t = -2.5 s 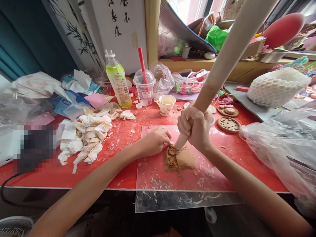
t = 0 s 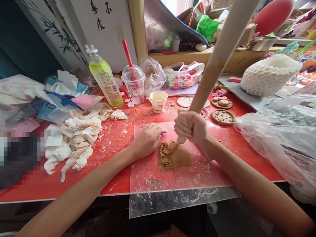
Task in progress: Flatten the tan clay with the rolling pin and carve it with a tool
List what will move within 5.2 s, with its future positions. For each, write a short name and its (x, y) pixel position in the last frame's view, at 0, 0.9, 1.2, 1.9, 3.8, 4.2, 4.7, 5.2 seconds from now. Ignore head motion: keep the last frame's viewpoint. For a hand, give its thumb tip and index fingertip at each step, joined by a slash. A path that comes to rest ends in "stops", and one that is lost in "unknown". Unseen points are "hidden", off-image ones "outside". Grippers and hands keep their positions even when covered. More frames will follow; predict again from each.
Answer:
wooden rolling pin: (210, 78) (193, 91) (185, 92) (192, 93) (186, 95) (178, 91) (158, 96) (197, 87)
left hand: (161, 135)/(166, 133) (164, 136)/(166, 137) (158, 130)/(161, 133) (159, 129)/(162, 130) (153, 130)/(158, 130) (150, 130)/(155, 132) (151, 130)/(157, 132) (149, 137)/(159, 145)
right hand: (178, 116)/(189, 126) (171, 124)/(182, 128) (160, 127)/(171, 130) (164, 122)/(179, 127) (158, 129)/(167, 130) (160, 127)/(173, 130) (155, 133)/(164, 132) (175, 111)/(188, 116)

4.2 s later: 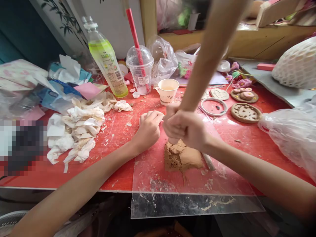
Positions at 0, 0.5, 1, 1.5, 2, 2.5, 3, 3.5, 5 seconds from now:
wooden rolling pin: (203, 71) (171, 81) (230, 66) (220, 69) (223, 70) (222, 68) (223, 70) (221, 73) (207, 78)
left hand: (157, 123)/(162, 126) (158, 124)/(164, 126) (156, 131)/(166, 141) (168, 134)/(168, 137) (173, 139)/(178, 142) (158, 133)/(174, 143) (171, 135)/(170, 136) (177, 142)/(179, 141) (150, 122)/(163, 129)
right hand: (171, 122)/(188, 126) (165, 128)/(175, 128) (192, 101)/(208, 109) (188, 108)/(203, 112) (191, 106)/(204, 111) (190, 105)/(202, 110) (190, 106)/(203, 110) (189, 106)/(201, 112) (172, 127)/(183, 128)

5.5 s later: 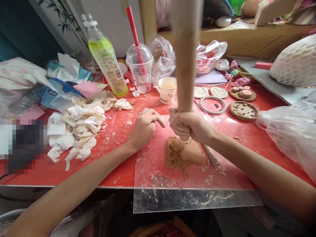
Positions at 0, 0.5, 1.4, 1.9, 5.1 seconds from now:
wooden rolling pin: (186, 74) (209, 70) (199, 58) (249, 48) hidden
left hand: (153, 121)/(164, 128) (155, 122)/(166, 130) (164, 135)/(173, 140) (168, 137)/(178, 140) (158, 123)/(165, 128)
right hand: (171, 124)/(182, 125) (182, 115)/(196, 116) (175, 126)/(184, 127) (191, 113)/(202, 115) (173, 83)/(209, 96)

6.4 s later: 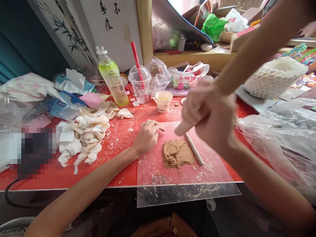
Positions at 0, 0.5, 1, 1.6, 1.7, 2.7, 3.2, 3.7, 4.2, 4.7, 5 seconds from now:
wooden rolling pin: (232, 78) (255, 89) (197, 84) (253, 109) (215, 120) (198, 91) (197, 94) (210, 95) (225, 97) (215, 92) (215, 90)
tan clay: (178, 153) (178, 153) (178, 153) (178, 153) (178, 153) (187, 145) (192, 147) (196, 146) (204, 145) (209, 136) (218, 131)
left hand: (157, 130)/(164, 132) (157, 130)/(164, 132) (158, 130)/(164, 132) (173, 161)/(176, 138) (175, 176)/(176, 141) (168, 167)/(175, 143) (177, 154)/(180, 140) (187, 167)/(180, 138) (189, 155)/(187, 137) (190, 135)/(191, 144) (197, 130)/(199, 143)
right hand: (182, 104)/(200, 119) (190, 108)/(203, 124) (175, 127)/(186, 132) (194, 150)/(209, 163) (194, 151)/(208, 165) (188, 126)/(197, 135) (182, 127)/(189, 136) (189, 121)/(197, 128) (199, 117)/(205, 124) (194, 113)/(199, 120) (195, 113)/(199, 120)

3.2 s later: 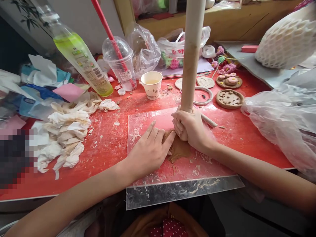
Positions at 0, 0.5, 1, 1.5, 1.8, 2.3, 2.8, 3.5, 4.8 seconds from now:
wooden rolling pin: (190, 69) (208, 67) (231, 70) (217, 63) (216, 60) (203, 62) (201, 66) (197, 67) (193, 59)
tan clay: (179, 149) (178, 146) (179, 145) (177, 146) (177, 144) (177, 143) (176, 144) (174, 143) (173, 146)
left hand: (170, 148)/(174, 131) (181, 162)/(173, 129) (182, 149)/(181, 127) (183, 125)/(185, 136) (191, 119)/(195, 134) (202, 126)/(188, 148) (210, 133)/(195, 150) (216, 141)/(194, 153) (186, 160)/(167, 123)
right hand: (173, 117)/(183, 127) (182, 108)/(192, 116) (195, 101)/(203, 109) (189, 97)/(195, 105) (190, 97)/(195, 105) (185, 100)/(193, 109) (184, 100)/(194, 107) (183, 101)/(193, 107) (179, 103)/(188, 111)

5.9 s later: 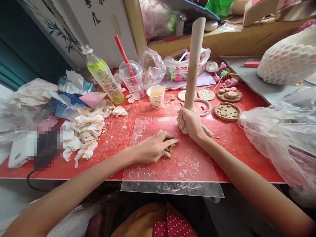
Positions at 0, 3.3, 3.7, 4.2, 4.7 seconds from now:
tan clay: (169, 147) (171, 144) (174, 145) (175, 142) (173, 146)
left hand: (170, 152)/(179, 139) (174, 154)/(166, 130) (182, 152)/(180, 128) (177, 142)/(180, 129) (183, 129)/(182, 149)

